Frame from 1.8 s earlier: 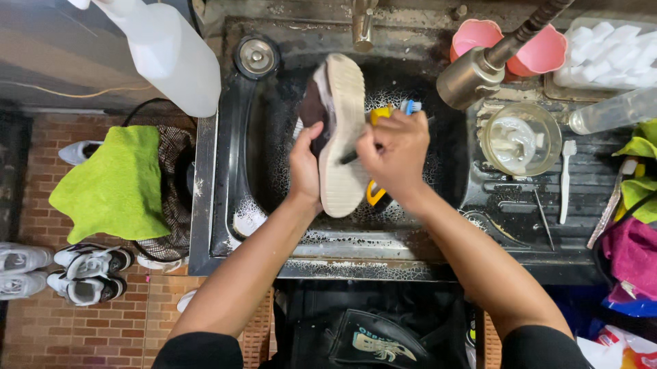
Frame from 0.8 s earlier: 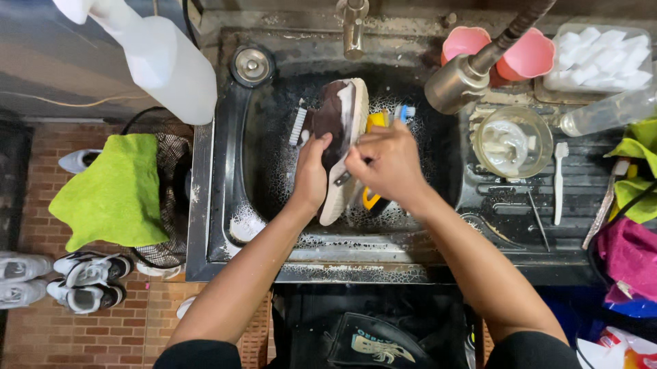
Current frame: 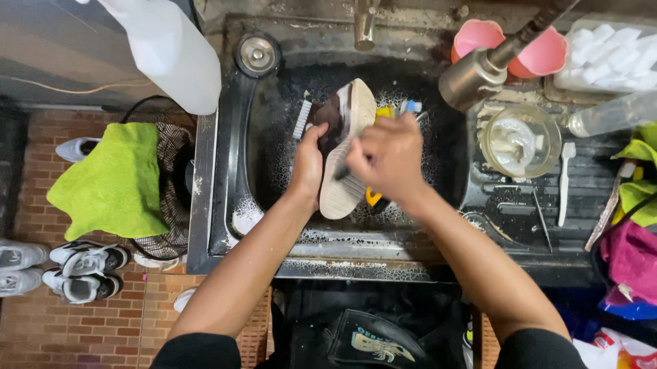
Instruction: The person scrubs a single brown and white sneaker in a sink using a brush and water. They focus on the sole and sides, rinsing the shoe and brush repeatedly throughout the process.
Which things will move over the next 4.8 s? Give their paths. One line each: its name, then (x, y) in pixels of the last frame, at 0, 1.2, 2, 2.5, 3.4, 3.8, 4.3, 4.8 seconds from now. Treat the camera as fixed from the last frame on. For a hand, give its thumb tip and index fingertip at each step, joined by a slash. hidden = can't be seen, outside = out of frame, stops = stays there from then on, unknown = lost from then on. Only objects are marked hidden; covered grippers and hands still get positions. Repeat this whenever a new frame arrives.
small black brush: (345, 170) (345, 173) (337, 174) (375, 132) (539, 144) (403, 111) (386, 123) (375, 145)
left hand: (329, 124)/(341, 127) (330, 129)/(342, 130) (327, 124)/(343, 128) (332, 123)/(348, 123) (339, 127)/(354, 126) (346, 125)/(357, 126) (342, 121)/(353, 127) (346, 122)/(361, 128)
right hand: (351, 142)/(370, 169) (354, 145)/(372, 170) (345, 147)/(360, 170) (390, 113)/(401, 140) (552, 163)/(555, 159) (415, 97)/(426, 131) (407, 107)/(409, 138) (392, 125)/(400, 150)

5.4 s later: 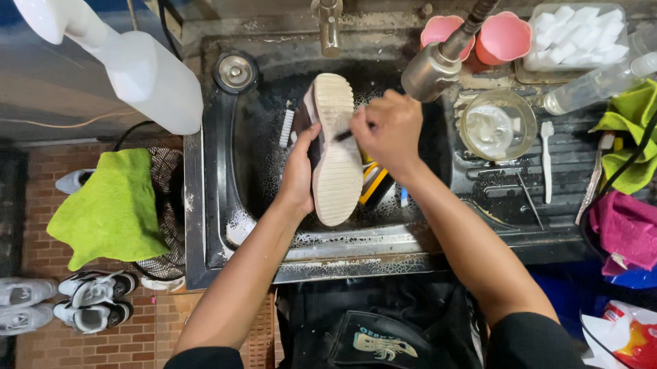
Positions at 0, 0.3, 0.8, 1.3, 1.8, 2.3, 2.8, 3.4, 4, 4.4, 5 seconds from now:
brown sneaker with white sole: (333, 150) (332, 151) (339, 155) (349, 157) (350, 151) (352, 152) (349, 131) (350, 128) (344, 161) (348, 156) (346, 156)
small black brush: (347, 134) (357, 120) (359, 124) (369, 120) (369, 117) (388, 102) (391, 110) (386, 122) (359, 133) (364, 124) (374, 108)
left hand: (325, 127)/(338, 132) (324, 129)/(338, 136) (331, 135)/(344, 141) (350, 144)/(354, 153) (351, 160)/(349, 172) (351, 148)/(349, 164) (346, 150)/(347, 153) (347, 150)/(344, 152) (342, 140)/(348, 148) (342, 141)/(348, 147) (338, 138)/(348, 143)
right hand: (360, 111)/(371, 142) (376, 101)/(381, 131) (380, 105)/(384, 138) (392, 100)/(389, 132) (392, 99)/(394, 134) (414, 90)/(415, 121) (411, 96)/(430, 114) (406, 105)/(414, 128) (379, 110)/(385, 143) (418, 92)/(412, 117) (400, 90)/(407, 118)

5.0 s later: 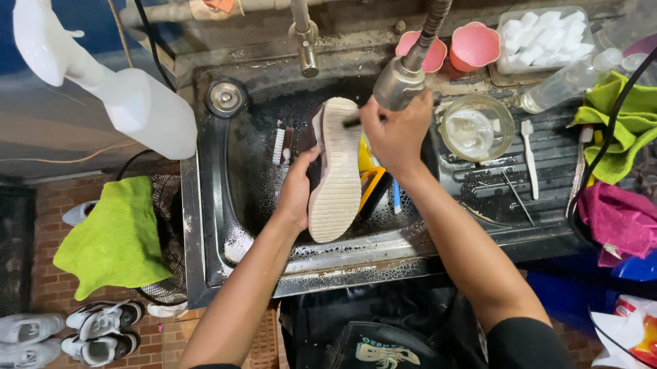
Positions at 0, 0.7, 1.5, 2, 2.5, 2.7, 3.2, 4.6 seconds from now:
brown sneaker with white sole: (333, 169) (327, 169) (334, 176) (331, 169) (315, 163) (311, 160) (312, 155) (326, 165)
small black brush: (353, 123) (338, 140) (338, 156) (354, 119) (322, 175) (312, 197) (343, 142) (363, 118)
left hand: (323, 153)/(333, 157) (317, 149)/(325, 156) (329, 157)/(334, 163) (325, 151)/(331, 158) (302, 148)/(312, 151) (303, 144)/(311, 148) (295, 141)/(311, 141) (314, 151)/(321, 152)
right hand: (375, 104)/(384, 129) (357, 123)/(366, 151) (350, 131)/(364, 158) (378, 100)/(388, 122) (328, 151)/(348, 172) (309, 171)/(333, 190) (352, 121)/(370, 145) (382, 106)/(392, 125)

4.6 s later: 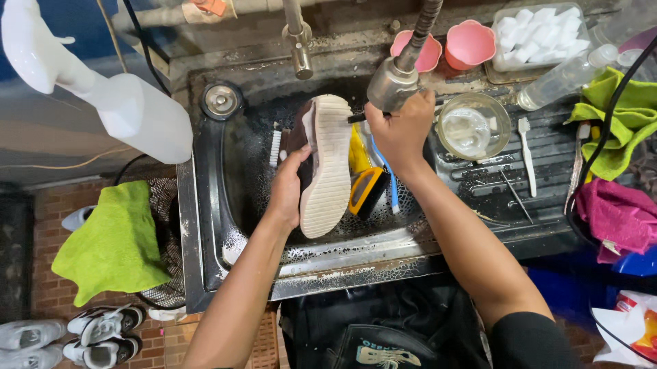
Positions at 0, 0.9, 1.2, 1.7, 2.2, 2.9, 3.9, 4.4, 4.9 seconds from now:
brown sneaker with white sole: (321, 166) (326, 168) (325, 167) (318, 167) (314, 161) (329, 168) (306, 145) (290, 152) (316, 163)
small black brush: (358, 118) (360, 114) (349, 125) (335, 150) (331, 152) (345, 140) (344, 120) (363, 121) (484, 131)
left hand: (309, 152)/(316, 153) (314, 155)/(318, 159) (313, 148)/(321, 151) (306, 146)/(316, 149) (296, 143)/(309, 144) (321, 154)/(328, 162) (307, 159)/(307, 157) (297, 166)/(296, 159) (313, 171)/(312, 159)
right hand: (377, 106)/(387, 124) (378, 98)/(391, 122) (369, 104)/(379, 131) (344, 128)/(361, 154) (342, 132)/(358, 158) (361, 119)/(369, 148) (322, 159)/(344, 135) (374, 143)/(377, 126) (505, 144)/(499, 141)

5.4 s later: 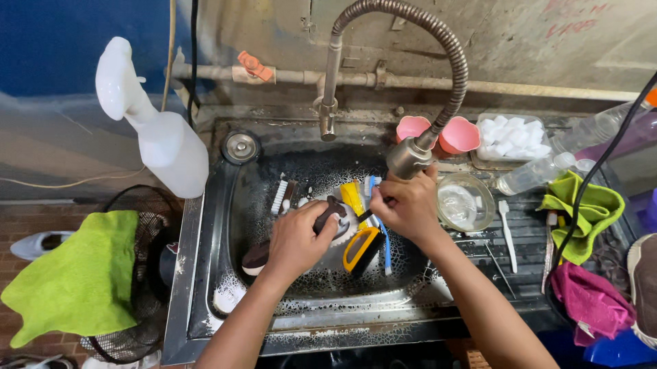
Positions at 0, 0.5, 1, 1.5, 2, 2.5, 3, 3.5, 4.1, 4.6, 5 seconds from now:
brown sneaker with white sole: (328, 222) (333, 222) (340, 227) (341, 226) (336, 209) (340, 208) (340, 208) (342, 209) (354, 200) (360, 219) (362, 216)
small black brush: (369, 213) (357, 226) (363, 216) (368, 212) (371, 222) (368, 215) (372, 217) (384, 210) (387, 233) (392, 228) (395, 229)
left hand: (337, 223)/(334, 213) (339, 218)/(339, 224) (341, 225)/(343, 227) (346, 222)/(347, 225) (366, 242)/(343, 231) (367, 241)/(339, 233) (350, 226)/(339, 214) (349, 237)/(340, 216) (365, 254)/(351, 240) (355, 274)/(344, 254) (359, 269)/(350, 248)
right hand: (370, 195)/(390, 214) (362, 206)/(378, 222) (367, 196)/(380, 218) (374, 192)/(388, 215) (381, 198)/(394, 222) (382, 196)/(394, 221) (389, 196)/(398, 222) (398, 187)/(409, 216) (388, 203)/(406, 227) (388, 201)/(406, 223) (390, 203)/(411, 225)

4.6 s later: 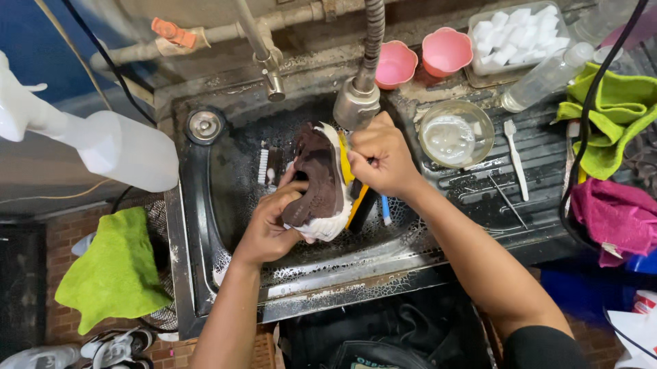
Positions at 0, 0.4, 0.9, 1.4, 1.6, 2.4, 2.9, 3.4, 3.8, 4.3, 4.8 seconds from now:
brown sneaker with white sole: (318, 184) (318, 181) (295, 165) (295, 163) (295, 165) (295, 179) (306, 176) (308, 187) (314, 190) (314, 191) (310, 187)
small black brush: (356, 187) (357, 188) (347, 174) (346, 170) (340, 182) (357, 156) (329, 174) (338, 171) (337, 184) (336, 196) (330, 200)
left hand: (320, 244)/(309, 224) (323, 238)/(312, 217) (322, 216)/(302, 207) (324, 213)/(302, 207) (323, 216)/(303, 208) (298, 188)/(291, 183) (306, 171)/(303, 173) (309, 182)/(310, 184) (312, 190)/(314, 192) (314, 191)/(315, 195) (312, 184)/(313, 186)
right hand: (346, 158)/(373, 178) (345, 161)/(376, 180) (349, 148)/(375, 170) (351, 145)/(373, 168) (342, 155)/(365, 179) (367, 133)/(385, 161) (333, 150)/(357, 170) (339, 148)/(364, 168) (330, 161)/(361, 177) (322, 171)/(355, 184) (315, 181)/(349, 192)

